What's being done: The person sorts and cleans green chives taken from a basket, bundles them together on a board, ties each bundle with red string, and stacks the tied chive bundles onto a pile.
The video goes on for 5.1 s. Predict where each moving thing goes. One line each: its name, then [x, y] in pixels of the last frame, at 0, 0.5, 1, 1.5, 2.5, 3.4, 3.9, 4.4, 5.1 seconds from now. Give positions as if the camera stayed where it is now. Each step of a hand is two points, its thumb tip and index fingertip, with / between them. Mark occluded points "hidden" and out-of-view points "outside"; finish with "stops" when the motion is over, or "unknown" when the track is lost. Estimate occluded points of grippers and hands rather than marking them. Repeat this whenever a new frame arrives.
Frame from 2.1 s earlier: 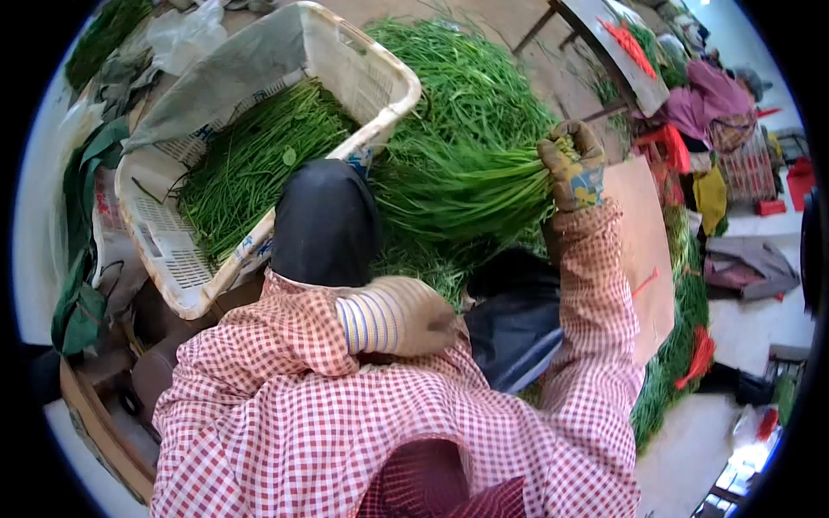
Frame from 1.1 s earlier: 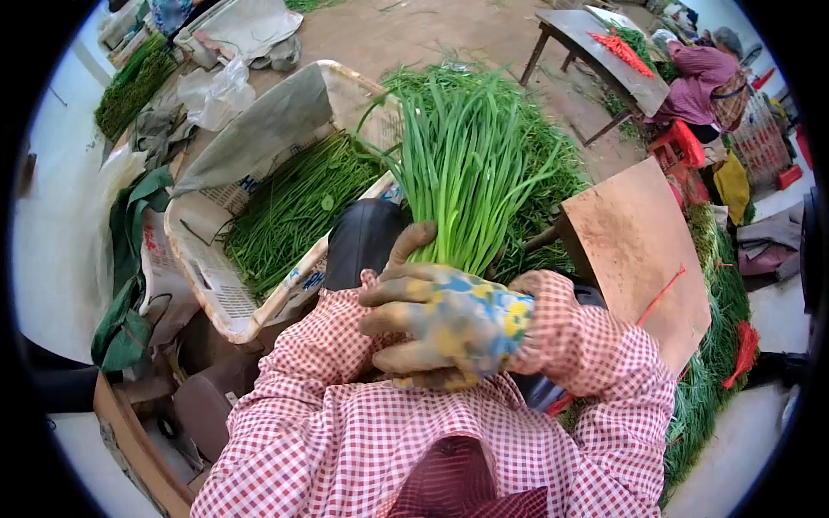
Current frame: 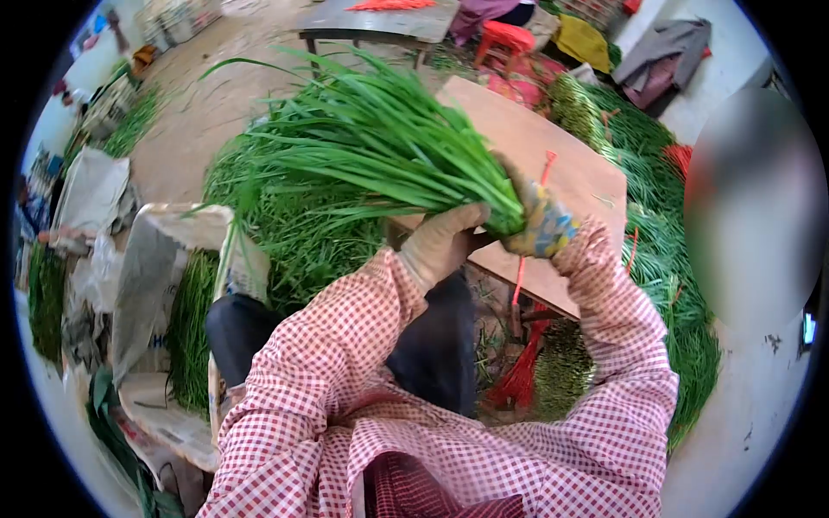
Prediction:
bunch of green chives: [395, 149] [475, 171] [488, 173] [500, 186] [480, 171] [480, 190] [476, 177] [471, 190] [479, 182]
left hand: [477, 206]/[488, 180] [364, 107]/[343, 112] [523, 249]/[548, 205] [511, 261]/[533, 231] [519, 249]/[530, 206] [492, 162]/[477, 164] [378, 118]/[375, 112] [447, 146]/[453, 135] [447, 148]/[449, 141]
right hand: [490, 233]/[490, 154] [554, 246]/[555, 193] [561, 234]/[571, 190] [557, 193]/[554, 182] [553, 254]/[560, 189] stops

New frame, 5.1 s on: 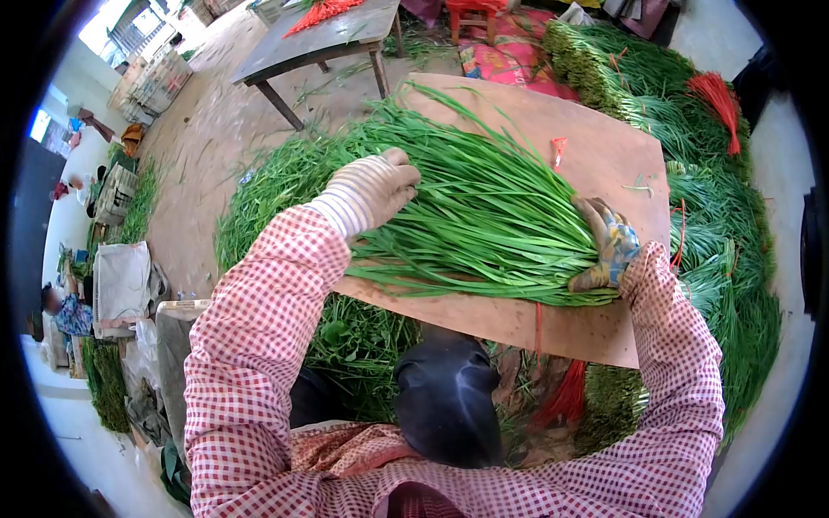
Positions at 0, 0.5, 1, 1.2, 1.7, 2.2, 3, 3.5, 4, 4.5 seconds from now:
bunch of green chives: [466, 214] [494, 221] [483, 221] [476, 223] [449, 211] [436, 176] stops
white plastic basket with cloth liner: [175, 369] [175, 369] [175, 369] [175, 369] [175, 369] [175, 369] [175, 369] [190, 415] [183, 378] [196, 373]
left hand: [407, 191]/[409, 178] [449, 143]/[455, 152] [288, 168]/[282, 155] [249, 260]/[244, 244] [405, 371]/[418, 358] [497, 415]/[511, 395] [311, 507]/[312, 498] [238, 446]/[235, 442] [239, 355]/[212, 346] [246, 361]/[233, 353]
right hand: [572, 287]/[578, 197] [574, 281]/[578, 200] [573, 275]/[575, 198] [578, 283]/[574, 197] [564, 310]/[540, 225] [562, 272]/[548, 202] [312, 386]/[295, 348] [223, 348]/[223, 341] [228, 344]/[225, 336] [229, 343]/[221, 338]

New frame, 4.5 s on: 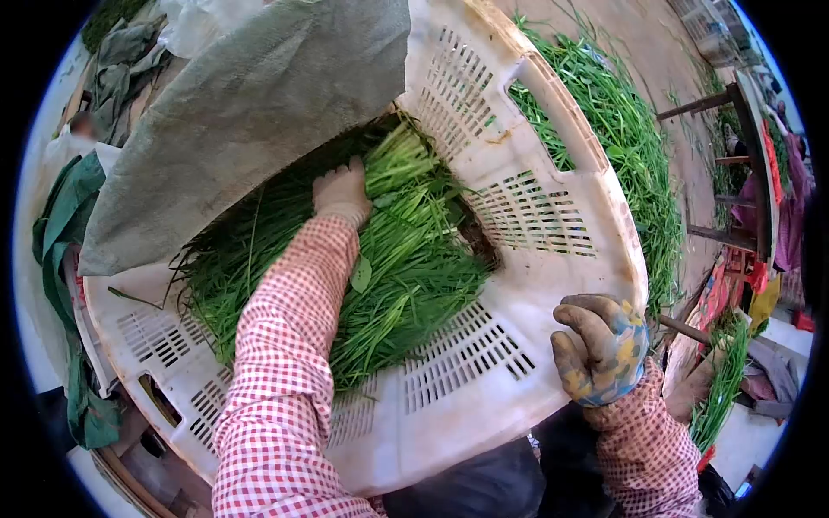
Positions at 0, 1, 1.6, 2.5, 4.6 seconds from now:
bunch of green chives: [382, 168] [343, 176] [336, 199] [361, 222] [299, 322]
white plastic basket with cloth liner: [369, 259] [351, 259] stops
left hand: [361, 202]/[347, 157] [343, 210]/[301, 168] [350, 237]/[312, 176] [349, 155]/[335, 140] [339, 229]/[353, 207]
right hand: [560, 337]/[568, 315] [386, 256]/[456, 164] [401, 190]/[387, 144] [365, 233]/[365, 205] [263, 290]/[255, 274]

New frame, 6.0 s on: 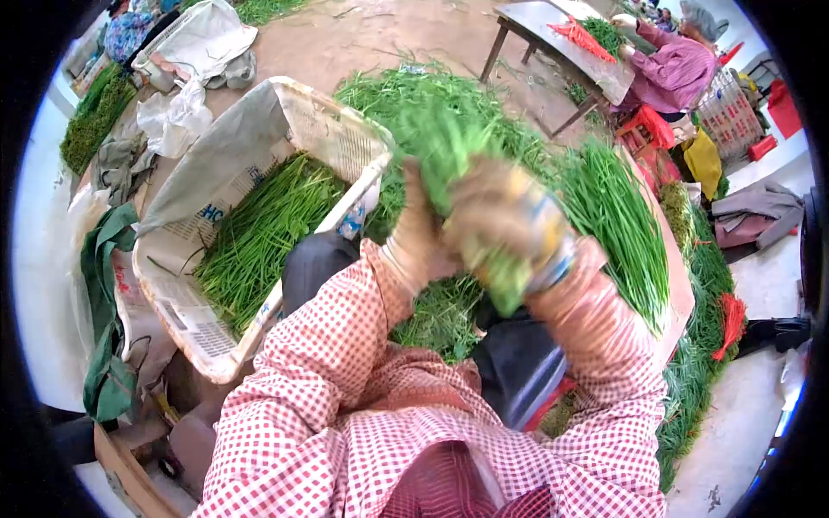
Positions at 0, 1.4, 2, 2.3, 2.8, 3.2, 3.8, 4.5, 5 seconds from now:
bunch of green chives: [460, 175] [612, 111] [614, 115] [459, 290] [426, 188] [390, 319] [392, 326] [399, 325] [403, 323]
left hand: [406, 166]/[496, 188] [583, 120]/[616, 133] [506, 208]/[492, 216] [454, 188]/[498, 213] [398, 281]/[418, 234] [368, 400]/[386, 354] [383, 404]/[382, 351] [393, 390]/[385, 341] [406, 379]/[395, 340]
right hand: [458, 257]/[455, 224] [598, 173]/[620, 117] [555, 136]/[568, 118] [457, 268]/[470, 227] [511, 269]/[439, 217] [484, 221]/[462, 221] [562, 219]/[562, 215] [540, 229]/[535, 223] [437, 299]/[447, 261]

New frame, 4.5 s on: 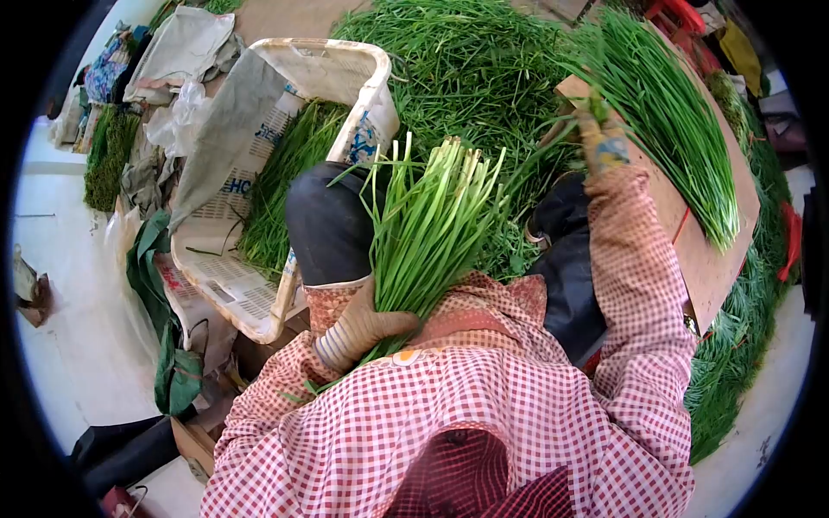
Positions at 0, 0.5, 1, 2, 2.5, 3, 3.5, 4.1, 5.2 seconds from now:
bunch of green chives: [421, 246] [427, 243] [435, 243] [444, 252] [439, 252] [428, 245] [425, 242] [426, 243] [409, 238]
left hand: [419, 323]/[412, 267] [433, 308]/[421, 264] [432, 314]/[412, 255] [422, 330]/[413, 270] [414, 329]/[402, 267] [387, 334]/[405, 282] [403, 335]/[410, 280] [403, 332]/[406, 277] [381, 324]/[395, 284]
right hand: [571, 112]/[566, 107] [463, 210]/[471, 165] [517, 122]/[509, 114] [462, 105]/[455, 98] [482, 145]/[481, 138] [533, 78]/[524, 85] [586, 119]/[577, 99] [523, 149]/[517, 125] [494, 150]/[509, 144]

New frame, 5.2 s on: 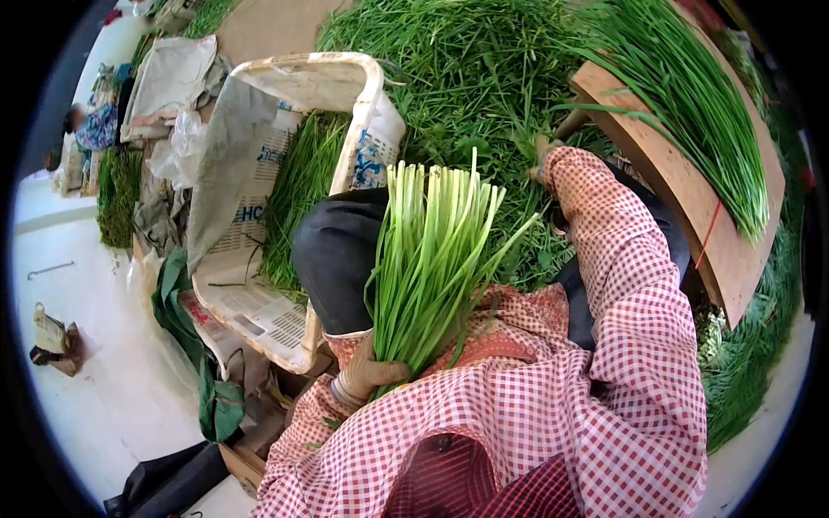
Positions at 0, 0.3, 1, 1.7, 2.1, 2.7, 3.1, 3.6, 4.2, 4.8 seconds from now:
bunch of green chives: [425, 272] [433, 275] [417, 276] [463, 315] [460, 318] [454, 314] [479, 304] [509, 286] [485, 211] [397, 206]
left hand: [405, 369]/[417, 317] [383, 367]/[417, 319] [416, 372]/[406, 310] [418, 394]/[423, 313] [479, 224]/[480, 200] [450, 233]/[451, 214] [497, 327]/[464, 257] [377, 380]/[323, 235] [524, 408]/[616, 347] [438, 292]/[472, 236]
right hand: [507, 149]/[523, 136] [482, 105]/[469, 100] [594, 252]/[493, 137] [540, 233]/[504, 144] [534, 216]/[512, 159] [516, 211]/[532, 142] [498, 257]/[493, 227] [759, 113]/[699, 121] outside [476, 422]/[494, 375]

